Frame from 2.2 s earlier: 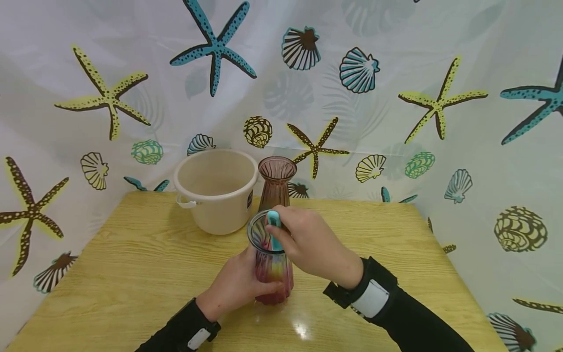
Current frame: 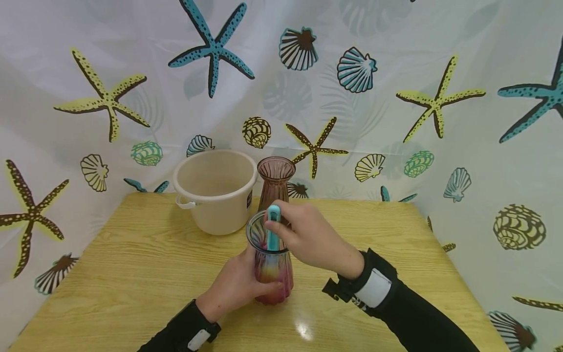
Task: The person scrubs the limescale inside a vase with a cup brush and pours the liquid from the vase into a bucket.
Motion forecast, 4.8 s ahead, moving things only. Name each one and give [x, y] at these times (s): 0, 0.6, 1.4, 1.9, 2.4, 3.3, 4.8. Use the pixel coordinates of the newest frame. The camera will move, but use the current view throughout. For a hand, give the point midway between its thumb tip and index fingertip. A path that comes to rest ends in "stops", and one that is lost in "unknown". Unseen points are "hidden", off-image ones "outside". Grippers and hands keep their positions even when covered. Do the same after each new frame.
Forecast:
right hand: [274, 224] [269, 227] [275, 221] [269, 225] [273, 222] [262, 224] [268, 218]

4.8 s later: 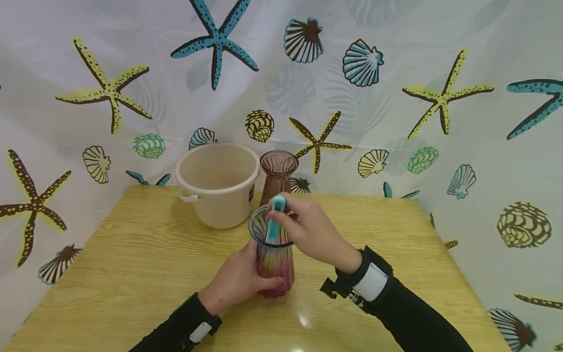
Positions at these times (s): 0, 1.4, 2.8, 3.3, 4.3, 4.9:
blue and pink glass vase: [274, 256] [274, 256] [275, 256] [282, 250] [305, 248] [305, 248]
cup brush with turquoise handle: [272, 238] [274, 239] [281, 243] [292, 237] [320, 241] [338, 225]
left hand: [277, 249] [278, 250] [280, 249] [285, 246] [300, 250] [298, 251]
right hand: [271, 213] [274, 215] [279, 223] [295, 218] [335, 221] [366, 195]

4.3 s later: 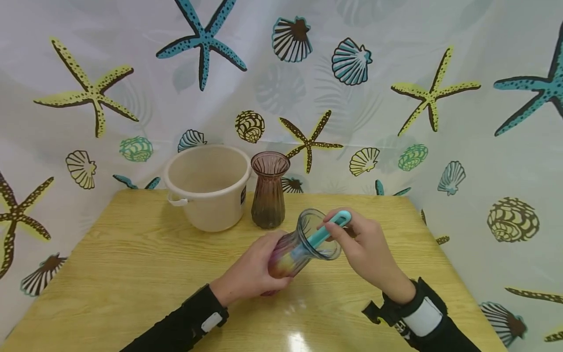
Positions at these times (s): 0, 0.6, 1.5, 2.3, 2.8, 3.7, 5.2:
cup brush with turquoise handle: [311, 242] [329, 225] [311, 240] [318, 235] [306, 243] [308, 238] [303, 245]
right hand: [326, 222] [356, 195] [326, 215] [342, 205] [317, 222] [321, 213] [315, 228]

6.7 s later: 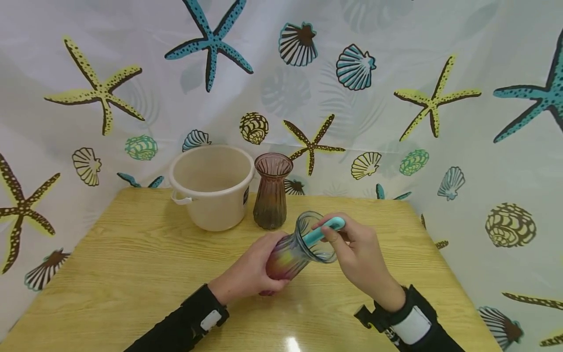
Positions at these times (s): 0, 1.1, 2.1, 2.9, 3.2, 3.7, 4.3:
cup brush with turquoise handle: [306, 242] [324, 233] [327, 229] [305, 246] [311, 242] [321, 237] [309, 247]
right hand: [321, 225] [352, 206] [351, 201] [317, 230] [327, 224] [339, 221] [323, 228]

